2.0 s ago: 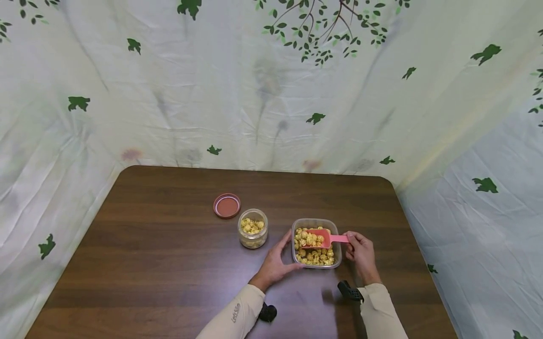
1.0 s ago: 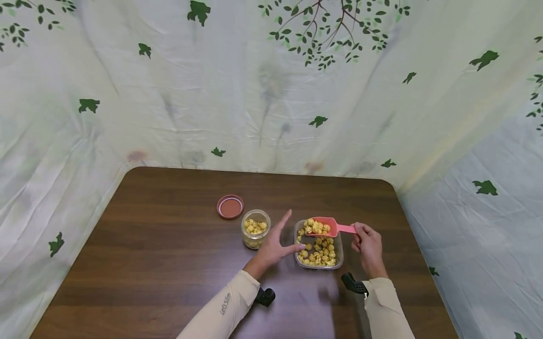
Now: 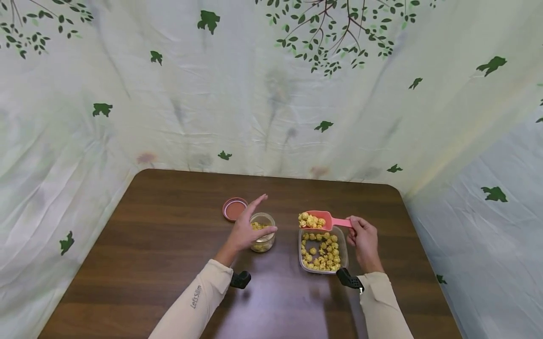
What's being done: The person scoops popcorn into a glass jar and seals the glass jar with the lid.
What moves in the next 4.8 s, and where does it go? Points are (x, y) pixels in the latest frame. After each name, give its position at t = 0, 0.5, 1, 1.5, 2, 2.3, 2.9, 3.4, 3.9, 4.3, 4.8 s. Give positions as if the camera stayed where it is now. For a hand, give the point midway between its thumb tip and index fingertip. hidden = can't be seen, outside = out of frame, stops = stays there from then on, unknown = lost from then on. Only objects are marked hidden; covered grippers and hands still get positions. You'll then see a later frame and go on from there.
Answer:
pink plastic scoop: (323, 221) (316, 218) (305, 217) (297, 218) (290, 219) (288, 220) (286, 219) (285, 218) (285, 218) (285, 218) (292, 216)
left hand: (264, 212) (250, 221) (250, 226) stops
right hand: (341, 218) (333, 216) (322, 213) (313, 213) (307, 214) (306, 214) (303, 210) (300, 207) (300, 207) (301, 208) (310, 209)

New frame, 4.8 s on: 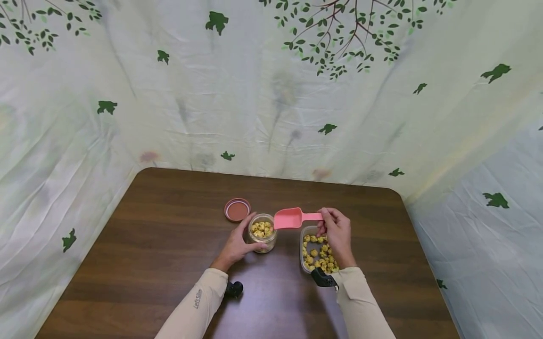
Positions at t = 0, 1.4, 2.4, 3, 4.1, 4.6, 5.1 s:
pink plastic scoop: (294, 218) (338, 225) (357, 237) (357, 244) (349, 250) stops
left hand: (253, 228) (272, 215) (300, 236) (298, 246) (300, 255) stops
right hand: (313, 210) (358, 221) (379, 232) (378, 236) (367, 238) (364, 238) (362, 238)

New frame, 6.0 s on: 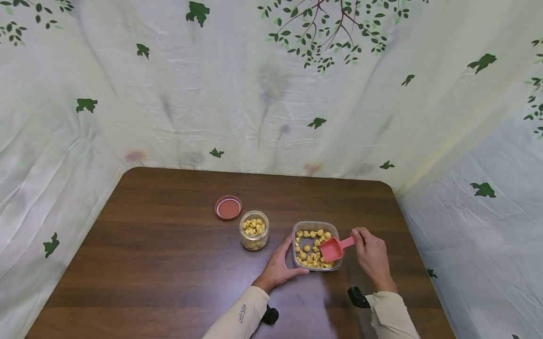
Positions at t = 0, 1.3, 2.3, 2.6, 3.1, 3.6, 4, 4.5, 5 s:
pink plastic scoop: (335, 249) (331, 249) (327, 253) (324, 254) stops
right hand: (345, 233) (339, 235) (340, 240) (338, 243) (333, 246) (334, 248) (334, 249) (336, 251) (338, 252)

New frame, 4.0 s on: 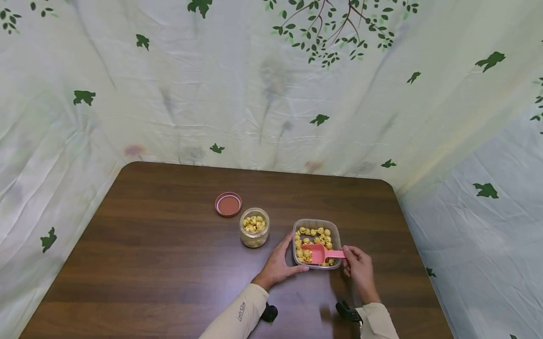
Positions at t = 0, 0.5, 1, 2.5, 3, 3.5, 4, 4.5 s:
pink plastic scoop: (320, 253) (321, 253) (323, 252) (329, 246) (330, 234) (329, 224) (321, 216) (306, 209)
right hand: (335, 248) (336, 249) (339, 251) (347, 248) (349, 235) (348, 225) (341, 217) (326, 208)

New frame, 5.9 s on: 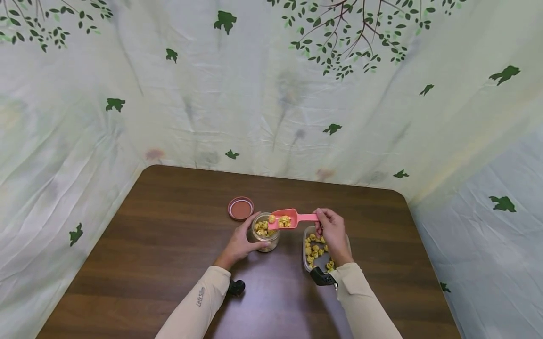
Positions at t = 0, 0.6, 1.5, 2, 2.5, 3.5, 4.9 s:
pink plastic scoop: (290, 218) (288, 219) (286, 218) (287, 217) (295, 218) (324, 221) (344, 240)
left hand: (257, 228) (256, 228) (257, 228) (257, 228) (257, 226) (272, 213) (302, 235)
right hand: (307, 212) (305, 211) (298, 207) (301, 208) (311, 210) (342, 215) (362, 232)

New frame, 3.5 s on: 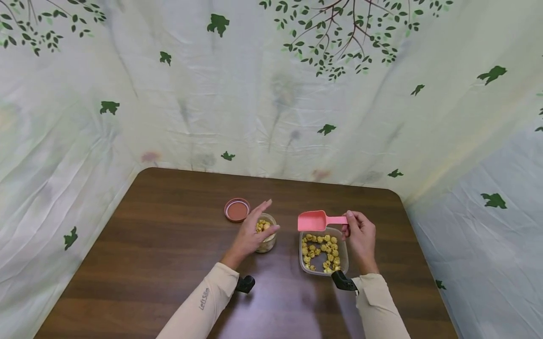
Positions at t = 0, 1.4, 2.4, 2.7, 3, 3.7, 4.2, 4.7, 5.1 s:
pink plastic scoop: (319, 220) (339, 240) (337, 246) (335, 248) (333, 247) (327, 248) (324, 258) (324, 255) (326, 253)
left hand: (267, 214) (298, 234) (297, 251) stops
right hand: (337, 214) (357, 231) (351, 237) (349, 238) (348, 238) (340, 239) (337, 244) stops

